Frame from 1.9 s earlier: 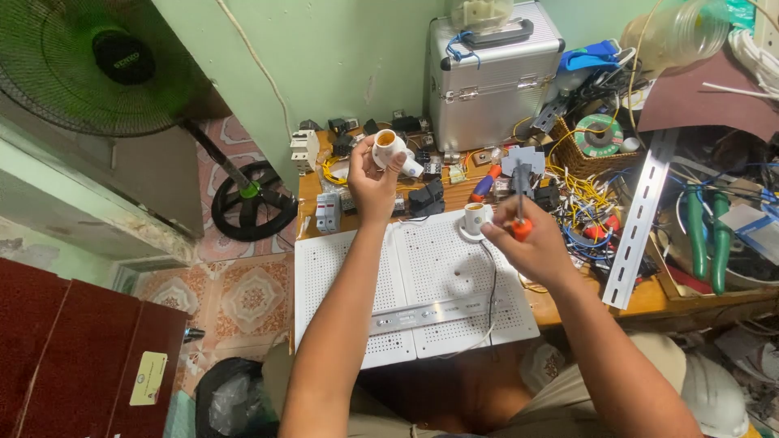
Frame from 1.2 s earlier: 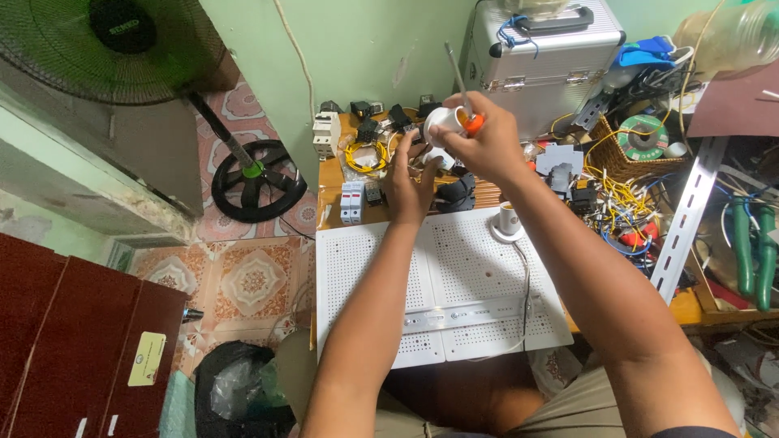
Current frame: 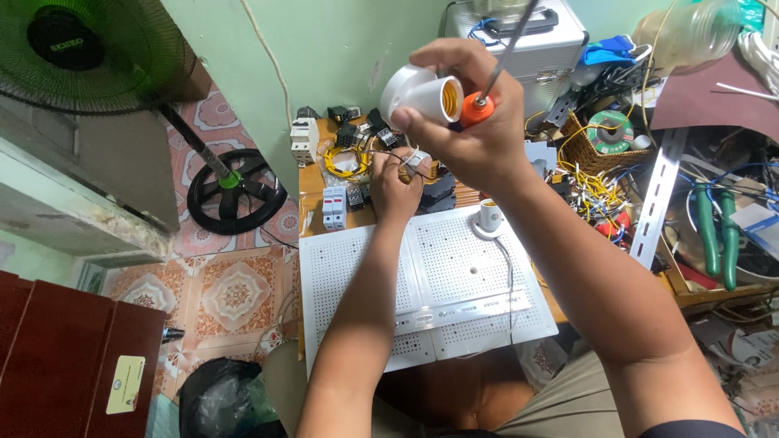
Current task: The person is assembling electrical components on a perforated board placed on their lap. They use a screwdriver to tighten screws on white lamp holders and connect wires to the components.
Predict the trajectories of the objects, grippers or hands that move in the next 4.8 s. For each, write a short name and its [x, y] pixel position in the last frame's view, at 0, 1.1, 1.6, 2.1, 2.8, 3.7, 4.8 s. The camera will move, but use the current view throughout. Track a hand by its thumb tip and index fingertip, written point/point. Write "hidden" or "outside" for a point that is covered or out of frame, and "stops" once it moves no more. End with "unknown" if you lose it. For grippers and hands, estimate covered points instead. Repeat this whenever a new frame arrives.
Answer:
orange and blue screwdriver: [478, 106] hidden hidden hidden [620, 282] [577, 339] [528, 346]
white lamp holder with black and white wires: hidden hidden hidden outside [576, 287] [535, 311] [495, 324]
white lamp holder with short white wire: [413, 163] [414, 168] [413, 167] [421, 157] [438, 167] stops
left hand: [427, 160]/[412, 155] [427, 170]/[414, 157] [427, 166]/[414, 155] [414, 151]/[409, 137] [578, 364]/[563, 312] [513, 337]/[512, 320] [485, 328]/[496, 346]

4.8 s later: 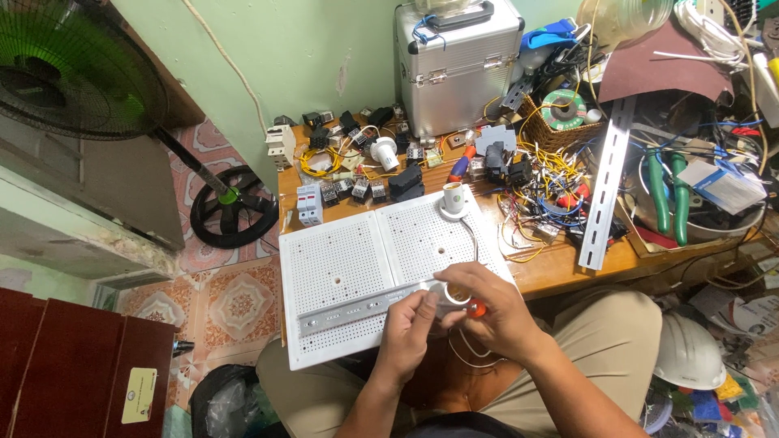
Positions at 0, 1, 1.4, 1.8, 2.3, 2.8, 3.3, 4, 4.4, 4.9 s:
orange and blue screwdriver: [476, 310] [477, 309] [491, 306] [493, 308] [486, 311] [487, 303] [479, 303] [481, 305] [485, 306] [500, 290]
white lamp holder with black and white wires: [446, 293] [436, 297] [440, 301] [438, 303] [434, 300] [436, 299] [440, 287] [444, 290] [420, 254] [406, 195]
left hand: [436, 297]/[450, 315] [419, 301]/[440, 302] [425, 300]/[445, 303] [424, 297]/[451, 293] [431, 296]/[444, 299] [421, 292]/[442, 302] [429, 291]/[427, 269] [445, 302]/[431, 275] [422, 260]/[408, 238] [413, 196]/[394, 187]
right hand: [440, 321]/[437, 278] [450, 316]/[452, 282] [460, 306]/[458, 300] [460, 310]/[461, 318] [457, 313]/[460, 316] [458, 309]/[456, 303] [455, 304]/[462, 311] [458, 304]/[463, 309] [463, 307]/[463, 300] [487, 294]/[477, 281]

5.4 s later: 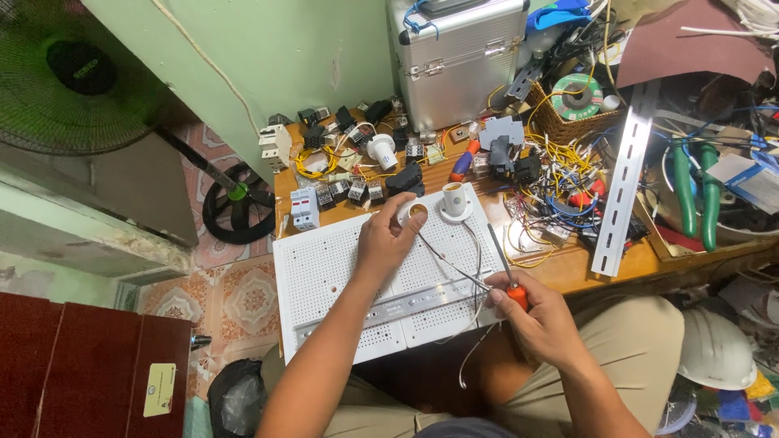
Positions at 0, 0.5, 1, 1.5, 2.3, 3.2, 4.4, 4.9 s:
orange and blue screwdriver: [515, 292] [516, 289] [518, 290] [518, 290] [559, 301] [537, 228] [527, 212] [525, 217]
left hand: [423, 213]/[416, 199] [406, 200]/[405, 193] [411, 203]/[412, 194] [421, 239]/[409, 195] stops
right hand: [495, 295]/[487, 285] [496, 289]/[491, 281] [497, 288]/[493, 281] [497, 289]/[493, 282] [534, 287]/[523, 282] [531, 236]/[532, 228] [529, 228]/[527, 213] [529, 227]/[529, 219]

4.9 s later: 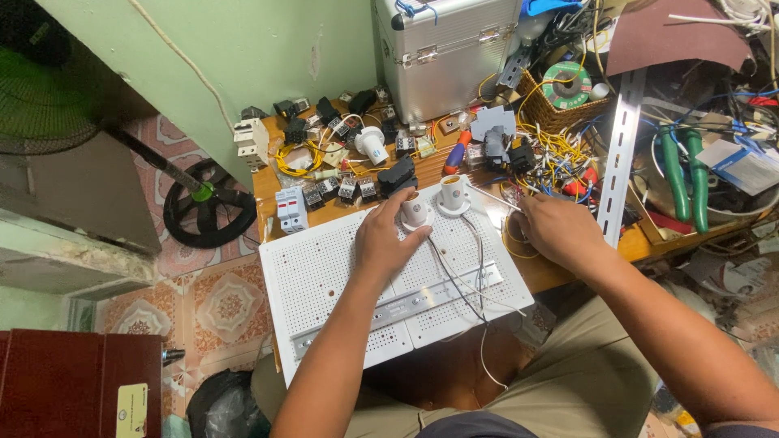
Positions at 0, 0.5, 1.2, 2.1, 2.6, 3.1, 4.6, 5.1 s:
orange and blue screwdriver: [521, 209] [498, 191] [446, 198] [517, 148] [453, 150] [425, 147] [428, 156] [424, 155]
left hand: [425, 234]/[408, 192] [425, 237]/[411, 191] [426, 233]/[407, 187] [420, 223]/[400, 177] [422, 219]/[402, 181] [423, 217]/[409, 185] [421, 220]/[405, 181] [420, 224]/[408, 183]
right hand: [527, 219]/[524, 211] [475, 190]/[472, 193] [436, 210]/[429, 193] [526, 151]/[544, 133] [432, 128]/[445, 101] [409, 143]/[411, 121] [413, 142]/[417, 120] [412, 153]/[414, 129]

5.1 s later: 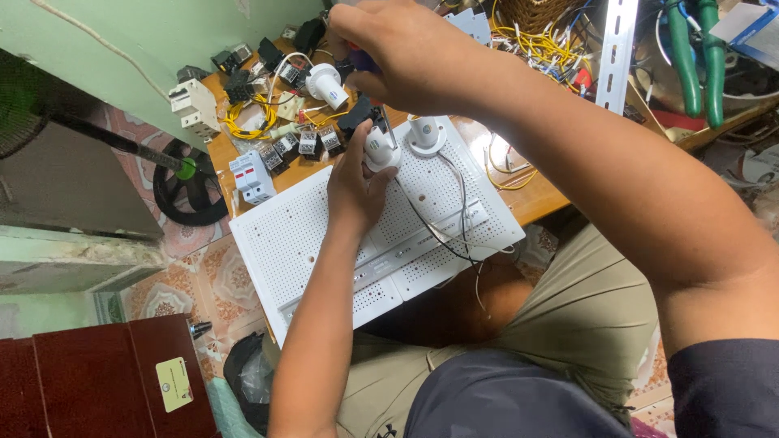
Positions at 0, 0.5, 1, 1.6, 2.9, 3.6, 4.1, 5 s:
orange and blue screwdriver: [370, 85] [367, 101] [374, 104] [384, 96] stops
left hand: [391, 167]/[370, 123] [393, 166]/[374, 128] [395, 173]/[380, 132] stops
right hand: [357, 85]/[350, 54] [357, 84]/[335, 62] [363, 82]/[357, 72] [380, 97]/[365, 75] [359, 97]/[360, 74] [362, 93]/[371, 60] [375, 99]/[374, 71] [362, 89]/[368, 70]

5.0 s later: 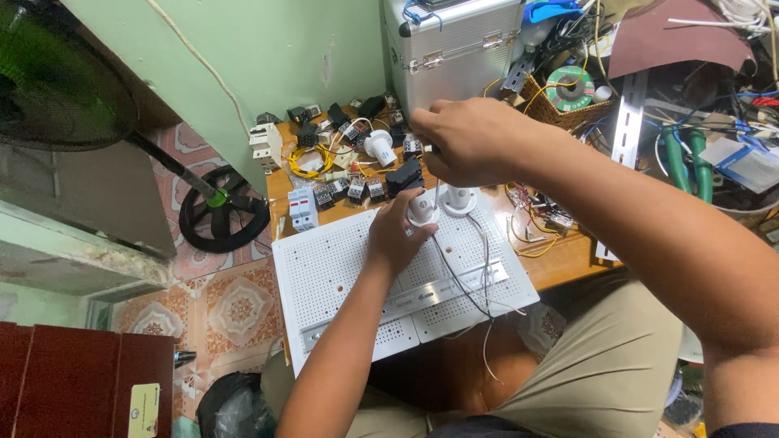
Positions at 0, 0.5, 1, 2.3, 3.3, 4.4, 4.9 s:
orange and blue screwdriver: [438, 167] [434, 173] [439, 169] [441, 170] [435, 158] [651, 339] [658, 340]
white lamp holder with black and white wires: [422, 209] [422, 211] [422, 210] [420, 211] [419, 211] [441, 188] [441, 188]
left hand: [436, 223]/[419, 194] [435, 223]/[418, 195] [434, 226]/[418, 195] [432, 228]/[418, 194] [430, 229]/[417, 194] [525, 222]/[526, 193] [544, 175]/[549, 154]
right hand: [426, 154]/[431, 142] [422, 161]/[423, 147] [429, 160]/[426, 141] [413, 154]/[461, 145] [420, 152]/[446, 136] [670, 316]/[655, 320] [676, 317]/[656, 324]

